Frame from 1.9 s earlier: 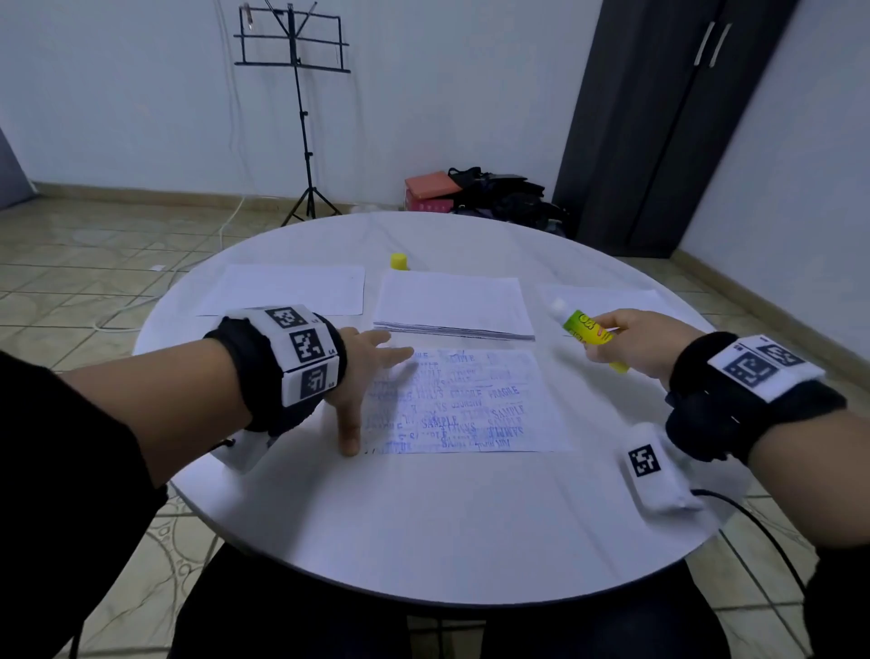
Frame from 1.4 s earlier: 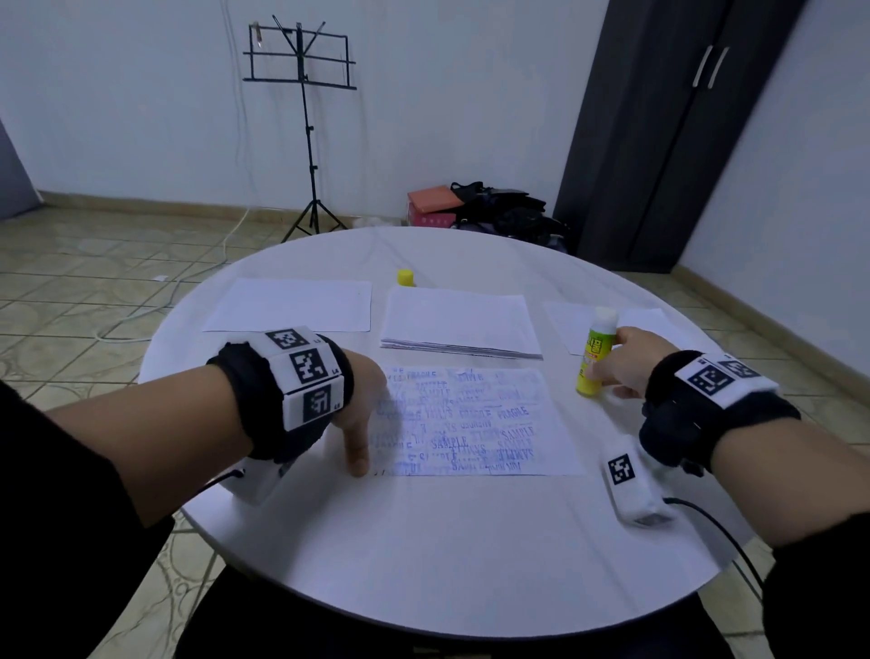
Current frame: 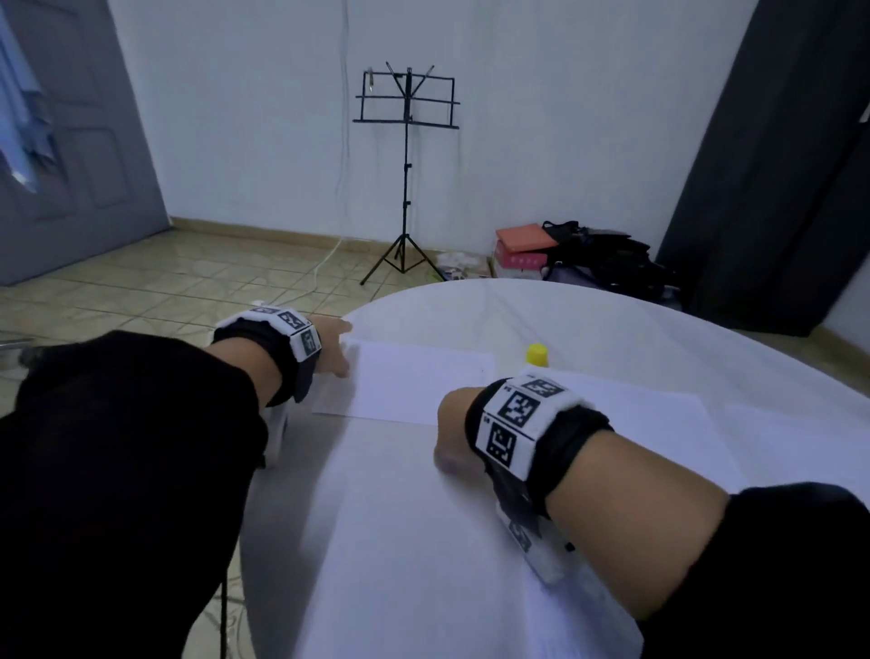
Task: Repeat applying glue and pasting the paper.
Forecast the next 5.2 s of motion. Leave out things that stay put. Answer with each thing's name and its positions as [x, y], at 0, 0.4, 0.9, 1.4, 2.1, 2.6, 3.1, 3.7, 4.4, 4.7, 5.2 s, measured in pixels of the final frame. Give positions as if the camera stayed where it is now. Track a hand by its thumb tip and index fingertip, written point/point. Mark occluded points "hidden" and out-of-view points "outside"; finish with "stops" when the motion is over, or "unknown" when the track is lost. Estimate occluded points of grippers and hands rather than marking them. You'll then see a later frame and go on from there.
blank white paper sheet: [408, 383] [408, 383] [408, 383] [405, 382] [409, 377] [413, 367] [420, 348] [483, 331] [704, 609] [709, 633] [706, 632]
left hand: [340, 374]/[339, 326] [348, 363]/[357, 317] [343, 368]/[352, 323] [345, 378]/[338, 350] [363, 379]/[336, 374] [365, 351]/[366, 350] [361, 360]/[361, 354] [405, 367]/[393, 366] [562, 616]/[580, 589] [561, 647]/[574, 616] [559, 655]/[571, 622]
right hand: [445, 438]/[457, 436] [439, 446]/[464, 427] [440, 450]/[462, 432] [443, 449]/[458, 448] [436, 453]/[461, 431] [403, 425]/[440, 415] [503, 344]/[504, 328] [582, 357]/[554, 353] outside outside outside

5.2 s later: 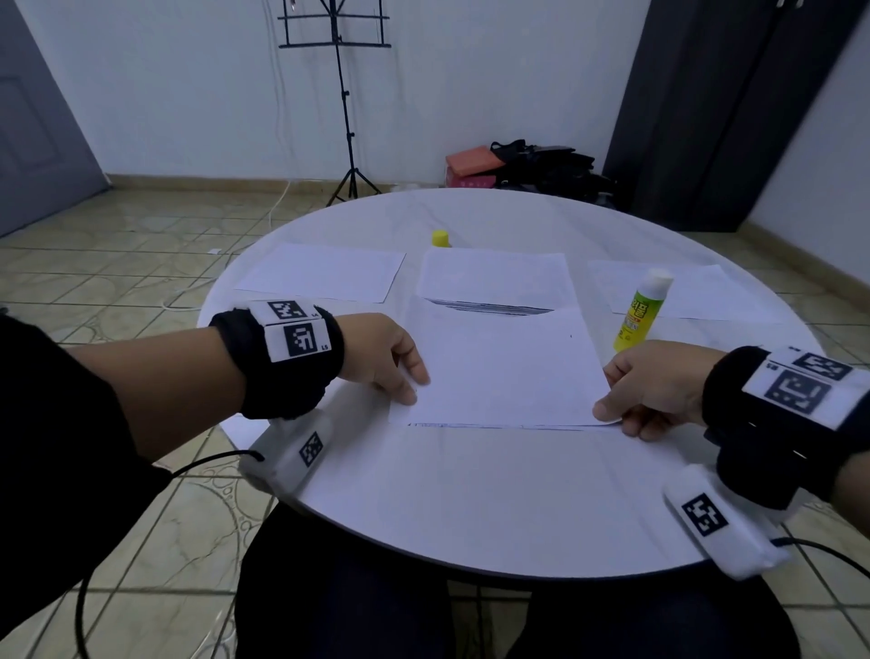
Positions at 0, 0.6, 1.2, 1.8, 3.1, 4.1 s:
left hand: [417, 398]/[425, 380] [421, 407]/[427, 382] [418, 410]/[428, 381] [418, 411]/[426, 382] [409, 424]/[423, 333] [405, 424]/[424, 332]
right hand: [608, 422]/[617, 404] [612, 423]/[611, 403] [614, 418]/[604, 397] [609, 416]/[605, 371] [557, 395]/[544, 384] [602, 435]/[571, 351]

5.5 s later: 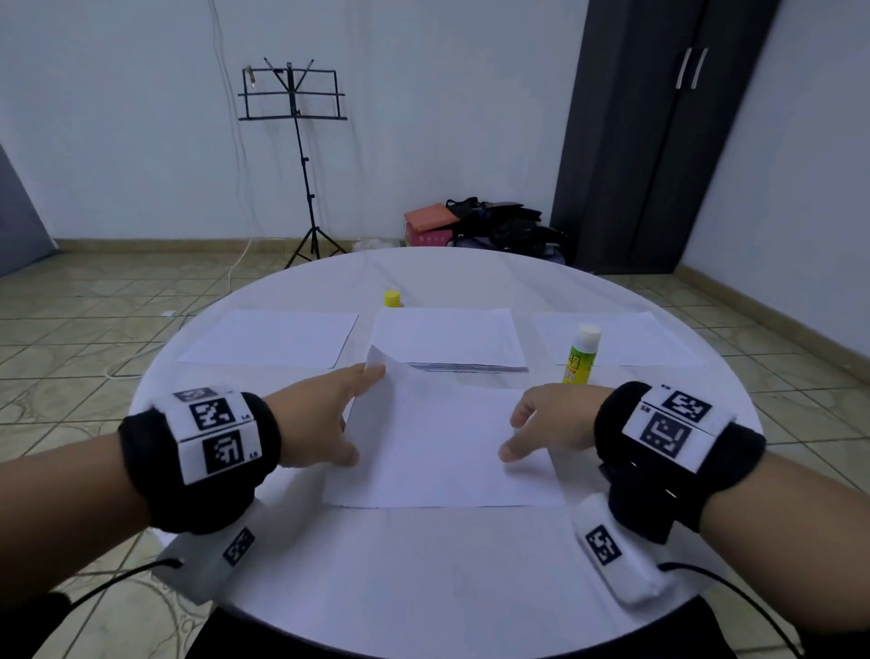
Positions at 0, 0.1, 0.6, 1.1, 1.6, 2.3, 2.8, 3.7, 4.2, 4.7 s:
yellow glue stick: [580, 360] [580, 360] [580, 360] [580, 360] [580, 360] [580, 360] [580, 360] [585, 365] [559, 350] [420, 337]
blank white paper sheet: [446, 438] [440, 427] [431, 325] [437, 326] [428, 331] stops
blank white paper sheet: [616, 338] [616, 338] [616, 338] [616, 338] [616, 338] [616, 338] [621, 333] [637, 332] [524, 419] [419, 441]
left hand: [360, 454]/[379, 364] [361, 446]/[383, 343] [372, 336]/[379, 308] [398, 376]/[382, 345] [405, 368]/[387, 356] [542, 346]/[516, 322] [573, 356]/[530, 302] [564, 331]/[568, 311] [436, 427]/[437, 383] [383, 497]/[393, 440]
right hand: [506, 448]/[531, 431] [485, 428]/[515, 429] [479, 352]/[494, 352] [484, 384]/[498, 370] [478, 380]/[498, 367] [648, 398]/[658, 400] [612, 400]/[622, 367] [571, 385]/[567, 370] [540, 347]/[559, 368] [412, 337]/[425, 341]

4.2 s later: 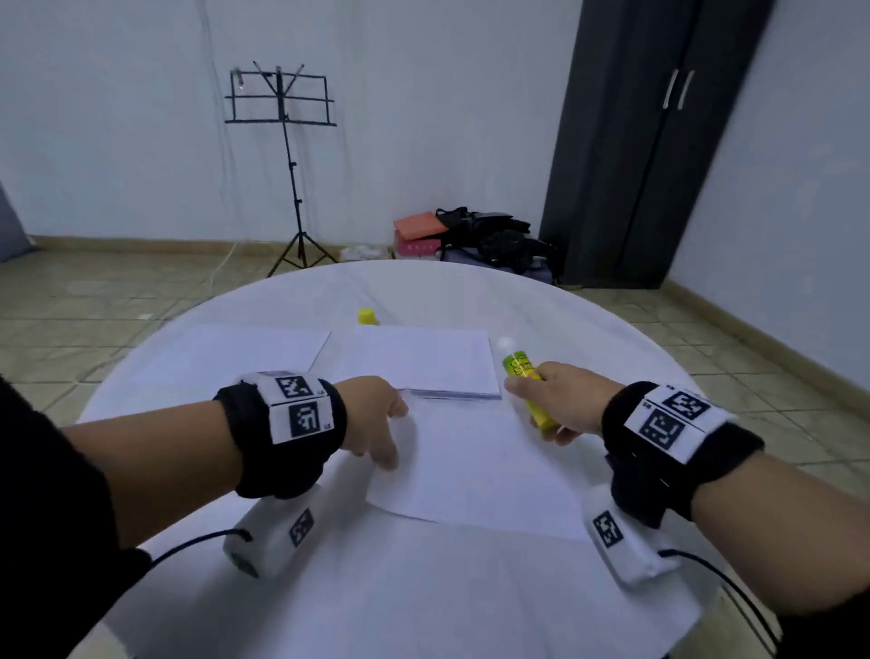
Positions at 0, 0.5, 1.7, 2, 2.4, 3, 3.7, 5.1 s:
yellow glue stick: [526, 385] [376, 370] [442, 396] [313, 441] [316, 496] [487, 446] [516, 497] [555, 394]
blank white paper sheet: [483, 465] [388, 492] [303, 493] stops
left hand: [397, 462]/[403, 411] [334, 542]/[352, 474] [321, 562]/[343, 467] [313, 569]/[330, 429] [301, 576]/[345, 449] [299, 566]/[376, 435] [299, 562]/[379, 432] [258, 417]/[234, 373]
right hand: [509, 378]/[528, 401] [373, 368]/[388, 370] [439, 392]/[457, 397] [306, 434]/[337, 437] [316, 484]/[345, 485] [480, 441]/[503, 449] [504, 480]/[533, 484] [499, 473]/[538, 473]

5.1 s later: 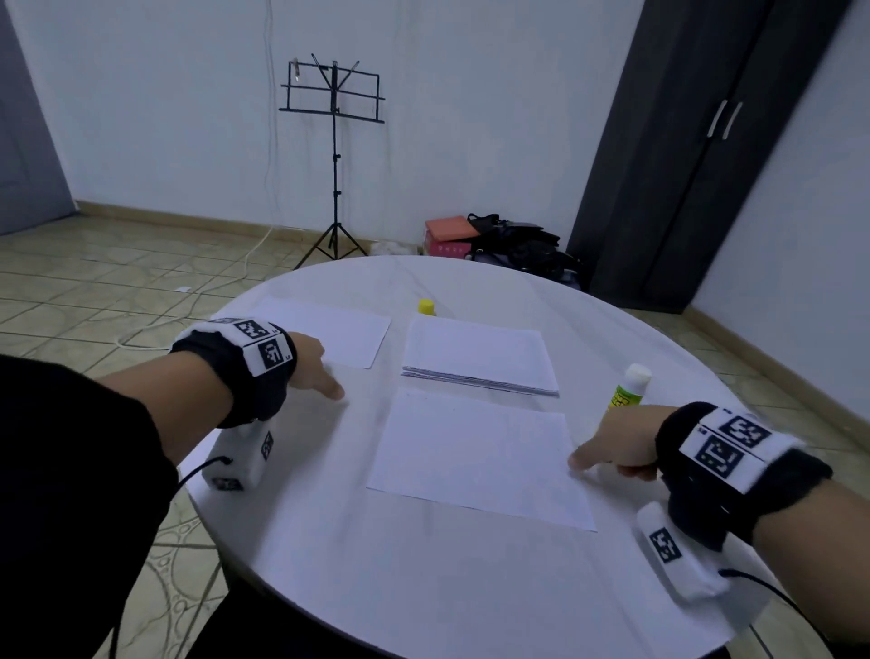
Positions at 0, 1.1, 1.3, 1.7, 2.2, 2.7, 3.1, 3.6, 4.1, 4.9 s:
blank white paper sheet: [319, 330] [312, 324] [312, 324] [310, 306] [407, 239] [495, 384] [492, 448] stops
left hand: [342, 387]/[315, 345] [278, 363]/[246, 349] [266, 339]/[251, 315] [251, 314]/[277, 294] [338, 272]/[356, 227] [400, 405]/[414, 392] [392, 458]/[406, 445] [391, 468]/[403, 449] [388, 476]/[403, 450] [389, 476]/[402, 451]
right hand: [571, 461]/[613, 463] [319, 386]/[336, 376] [316, 389]/[339, 381] [311, 357]/[342, 360] [438, 312]/[487, 303] [564, 428]/[595, 427] [561, 500]/[584, 493] [569, 507]/[588, 500] [567, 508]/[581, 502] [569, 510]/[577, 502]

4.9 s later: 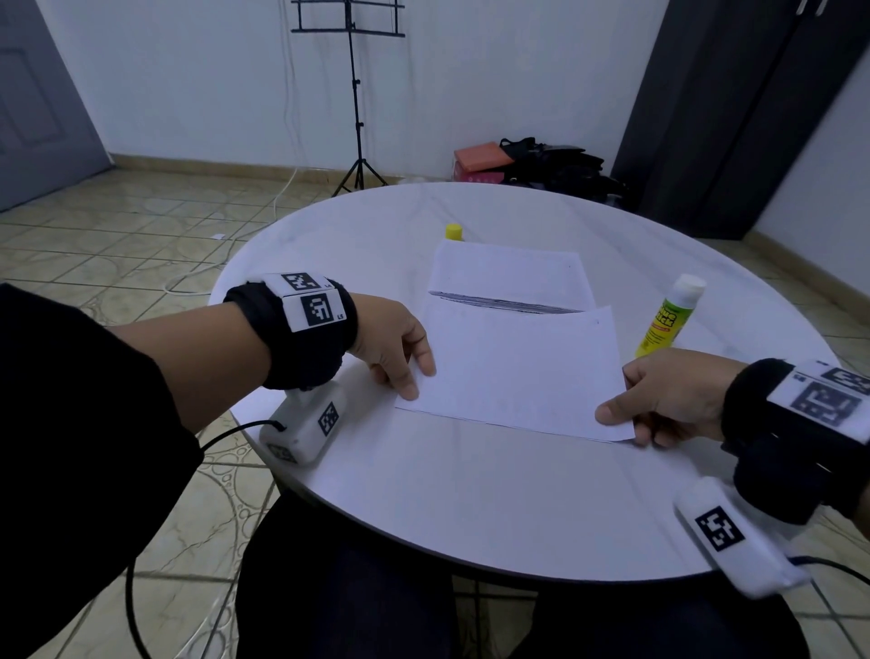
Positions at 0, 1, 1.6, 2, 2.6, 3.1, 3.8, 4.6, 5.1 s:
left hand: [418, 395]/[430, 372] [416, 398]/[429, 373] [416, 398]/[428, 373] [412, 398]/[426, 373] [413, 398]/[429, 374] [413, 399]/[429, 376] [417, 393]/[421, 376] [460, 419]/[471, 338] [403, 409]/[430, 321]
right hand: [604, 428]/[613, 420] [604, 428]/[613, 420] [604, 429]/[615, 420] [603, 423]/[632, 414] [608, 426]/[634, 417] [606, 428]/[634, 418] [619, 441]/[595, 377] [616, 439]/[599, 374] [557, 411]/[537, 405]

